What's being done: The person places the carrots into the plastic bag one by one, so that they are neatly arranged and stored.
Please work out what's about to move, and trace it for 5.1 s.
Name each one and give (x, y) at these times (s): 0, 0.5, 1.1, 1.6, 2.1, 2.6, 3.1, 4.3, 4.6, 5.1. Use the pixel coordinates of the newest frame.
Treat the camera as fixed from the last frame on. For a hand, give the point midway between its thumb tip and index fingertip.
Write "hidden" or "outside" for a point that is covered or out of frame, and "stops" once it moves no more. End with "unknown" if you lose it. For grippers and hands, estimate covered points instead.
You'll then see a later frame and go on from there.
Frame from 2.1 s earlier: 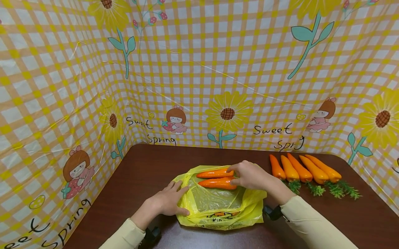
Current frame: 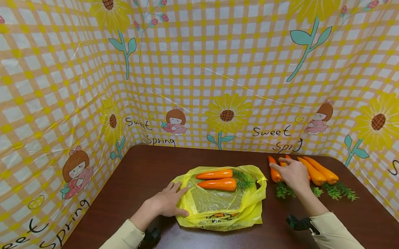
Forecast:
deep orange carrot with green leaves: (274, 171) (274, 171) (274, 170) (275, 170) (272, 170) (272, 170) (271, 170) (268, 162) (266, 159) (262, 155)
right hand: (283, 161) (287, 166) (286, 172) (286, 178) (287, 179) (285, 175) (284, 178) (284, 172) (282, 167) (278, 161)

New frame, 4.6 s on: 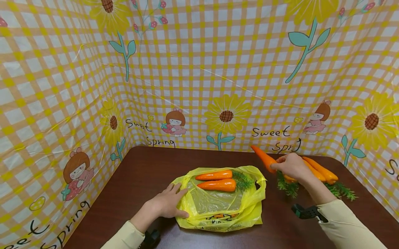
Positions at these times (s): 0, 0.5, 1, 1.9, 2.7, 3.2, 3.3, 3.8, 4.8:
deep orange carrot with green leaves: (266, 159) (261, 155) (253, 154) (235, 165) (219, 181) (215, 186) (215, 187) (218, 190) (215, 194)
right hand: (281, 167) (277, 161) (271, 159) (254, 167) (240, 179) (236, 184) (237, 184) (240, 188) (235, 194)

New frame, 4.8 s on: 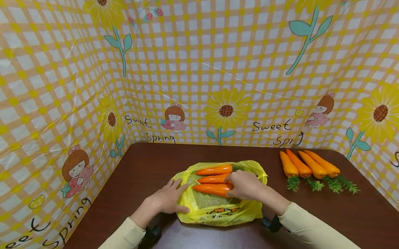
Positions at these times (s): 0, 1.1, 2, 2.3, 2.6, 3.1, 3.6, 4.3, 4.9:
right hand: (235, 190) (245, 190) (240, 187) (240, 188) (240, 187) (240, 183) (248, 175) (271, 157) (287, 155)

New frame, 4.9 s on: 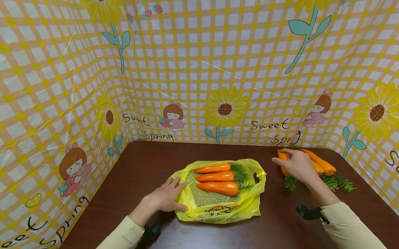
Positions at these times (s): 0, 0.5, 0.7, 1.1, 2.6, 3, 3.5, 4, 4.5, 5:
light orange carrot with green leaves: (283, 161) (283, 161) (283, 161) (283, 161) (286, 163) (283, 162) (282, 162) (282, 162) (278, 157) (268, 155)
right hand: (284, 153) (289, 158) (291, 160) (293, 162) (297, 172) (296, 172) (295, 173) (297, 172) (293, 167) (282, 161)

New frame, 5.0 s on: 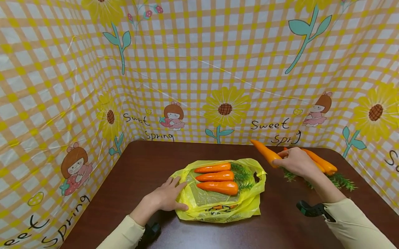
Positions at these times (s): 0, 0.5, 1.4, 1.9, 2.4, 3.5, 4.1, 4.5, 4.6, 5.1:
light orange carrot with green leaves: (268, 154) (258, 153) (230, 172) (221, 182) (218, 188) (219, 198) stops
right hand: (282, 160) (274, 159) (250, 174) (243, 181) (240, 185) (234, 190) (235, 183) stops

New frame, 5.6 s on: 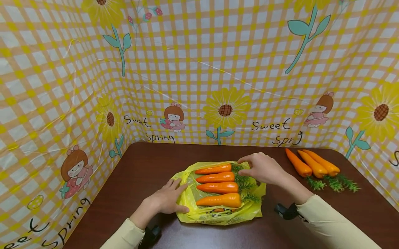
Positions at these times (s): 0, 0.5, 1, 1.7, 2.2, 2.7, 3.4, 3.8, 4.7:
right hand: (247, 168) (269, 151) (289, 146) (305, 152) (306, 157) (310, 161) (309, 171) stops

